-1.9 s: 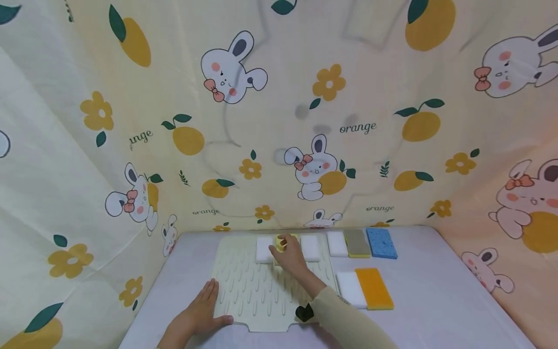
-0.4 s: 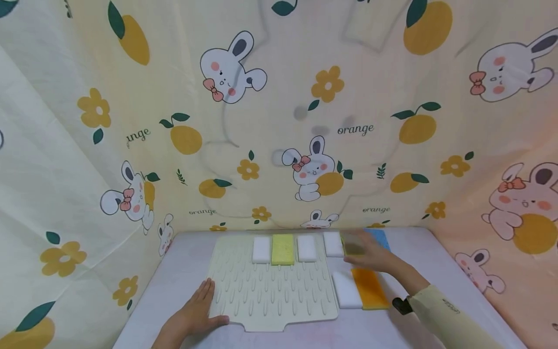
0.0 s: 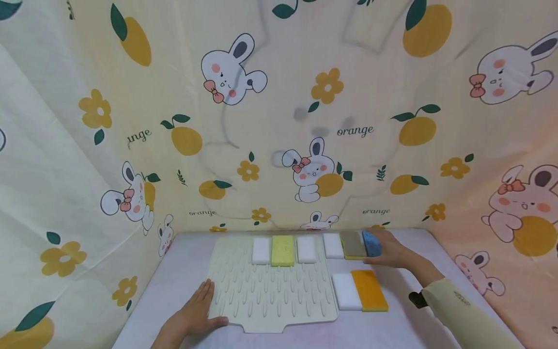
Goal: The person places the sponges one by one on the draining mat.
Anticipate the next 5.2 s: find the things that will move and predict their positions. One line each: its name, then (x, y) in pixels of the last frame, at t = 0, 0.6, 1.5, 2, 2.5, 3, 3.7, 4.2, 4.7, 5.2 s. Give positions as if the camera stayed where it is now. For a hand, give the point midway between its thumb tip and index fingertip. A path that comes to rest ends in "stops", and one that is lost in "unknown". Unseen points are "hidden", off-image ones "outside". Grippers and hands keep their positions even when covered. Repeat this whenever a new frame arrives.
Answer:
blue sponge: (372, 243) (375, 243) (373, 244) (374, 243) (376, 245) (378, 245) (355, 238) (337, 238) (318, 239) (300, 240)
right hand: (369, 245) (381, 244) (379, 242) (380, 245) (385, 247) (387, 246) (362, 239) (343, 239) (325, 240) (307, 241)

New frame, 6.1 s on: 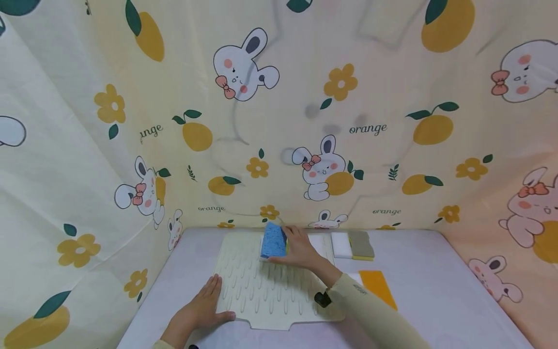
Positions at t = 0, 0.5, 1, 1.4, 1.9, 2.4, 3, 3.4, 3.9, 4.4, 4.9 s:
blue sponge: (274, 240) (261, 240) (252, 242) (248, 243) (246, 243) (244, 247) stops
right hand: (281, 242) (268, 242) (259, 243) (256, 243) (253, 243) (252, 245) (251, 245) (251, 239) (262, 240) (282, 250) (307, 261)

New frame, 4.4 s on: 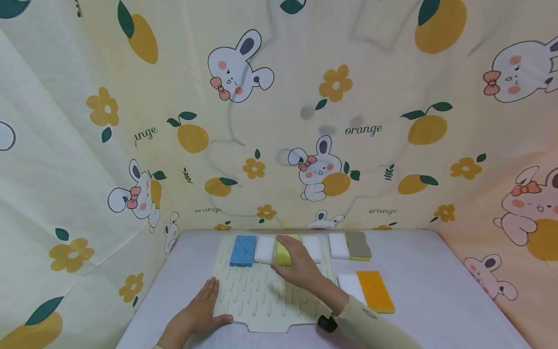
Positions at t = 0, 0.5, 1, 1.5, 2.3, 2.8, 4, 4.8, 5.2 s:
orange sponge: (375, 291) (375, 291) (375, 291) (375, 291) (375, 291) (377, 291) (376, 287) (356, 277) (336, 273)
right hand: (280, 251) (304, 262) (329, 274) (356, 280) (378, 289) (378, 290) (379, 288) (359, 278) (341, 274)

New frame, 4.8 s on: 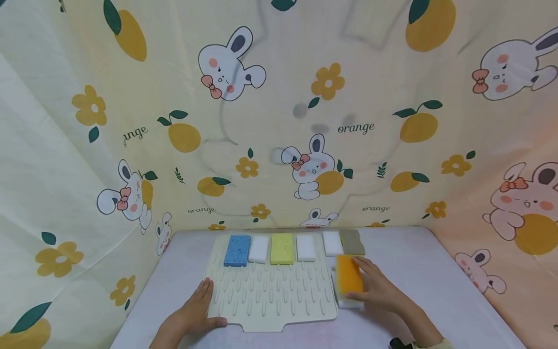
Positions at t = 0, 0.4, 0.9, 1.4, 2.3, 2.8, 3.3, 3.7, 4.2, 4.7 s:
orange sponge: (350, 275) (330, 272) (305, 272) (283, 274) (264, 282) (249, 285) (237, 287) (233, 288) stops
right hand: (353, 275) (335, 272) (309, 272) (289, 275) (267, 281) (253, 284) (242, 285) (237, 286) (235, 287) (242, 281)

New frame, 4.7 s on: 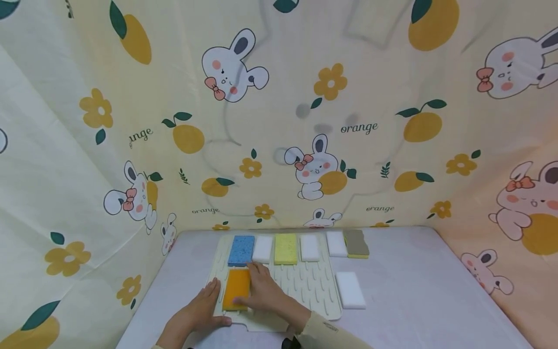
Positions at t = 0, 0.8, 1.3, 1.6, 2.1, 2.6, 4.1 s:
right hand: (246, 280) (275, 275) (297, 272) (311, 273) (333, 278) (350, 282) (357, 289)

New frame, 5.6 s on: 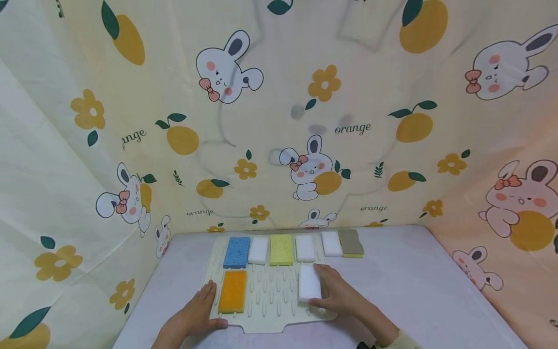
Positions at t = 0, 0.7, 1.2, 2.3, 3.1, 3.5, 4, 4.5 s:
white sponge: (310, 284) (288, 284) (275, 286) (260, 289) stops
right hand: (317, 283) (295, 283) (282, 286) (266, 288) (267, 288) (273, 283) (287, 277) (304, 272)

